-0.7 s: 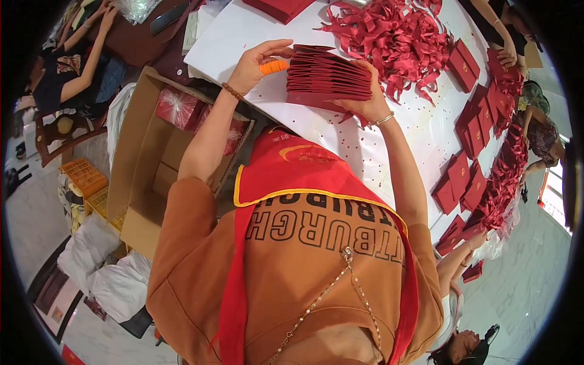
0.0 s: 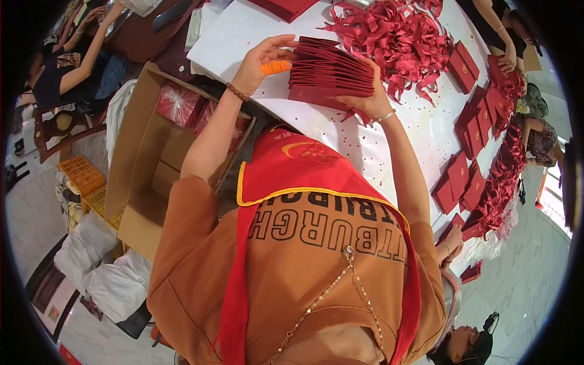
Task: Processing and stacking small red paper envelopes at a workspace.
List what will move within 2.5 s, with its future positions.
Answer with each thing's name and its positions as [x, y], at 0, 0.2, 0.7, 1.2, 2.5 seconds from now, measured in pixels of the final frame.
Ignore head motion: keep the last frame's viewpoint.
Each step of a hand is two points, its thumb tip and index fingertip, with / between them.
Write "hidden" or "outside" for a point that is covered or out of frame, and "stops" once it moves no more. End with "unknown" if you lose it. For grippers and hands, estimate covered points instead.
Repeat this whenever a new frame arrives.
stack of red paper envelopes: [330, 71] [330, 72] [330, 71] [329, 73] [352, 82]
left hand: [288, 62]/[292, 38] [290, 63]/[293, 38] [289, 65]/[293, 39] [298, 73]/[295, 36] [316, 89]/[350, 48]
right hand: [338, 99]/[360, 58] [337, 99]/[360, 57] [337, 99]/[360, 56] [337, 98]/[359, 57] [367, 88]/[381, 67]

